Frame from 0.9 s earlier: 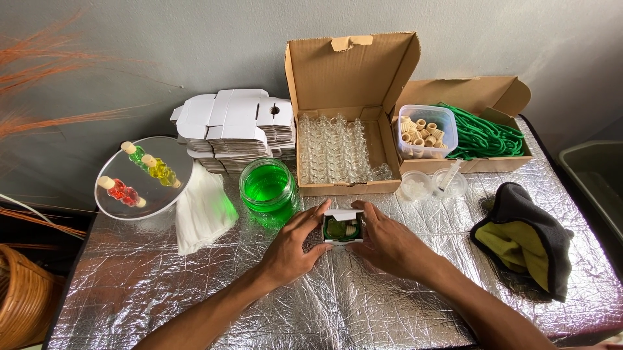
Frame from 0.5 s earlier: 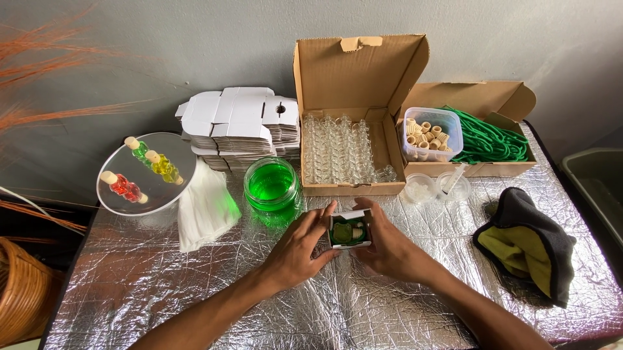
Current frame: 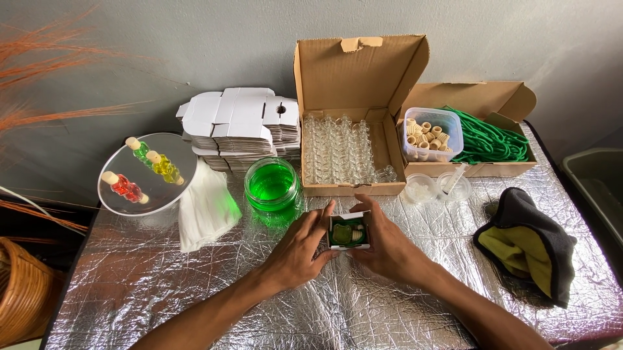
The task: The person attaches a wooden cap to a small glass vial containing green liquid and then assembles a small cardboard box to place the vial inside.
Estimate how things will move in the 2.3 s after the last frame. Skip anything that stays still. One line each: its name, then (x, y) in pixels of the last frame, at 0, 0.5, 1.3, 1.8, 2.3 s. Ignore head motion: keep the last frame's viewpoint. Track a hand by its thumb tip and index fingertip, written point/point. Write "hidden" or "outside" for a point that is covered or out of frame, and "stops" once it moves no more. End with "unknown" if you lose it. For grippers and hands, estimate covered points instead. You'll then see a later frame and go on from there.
right hand: (350, 252)/(354, 199) (365, 220)/(352, 216) (354, 272)/(340, 221) (348, 263)/(339, 220) (354, 254)/(338, 220)

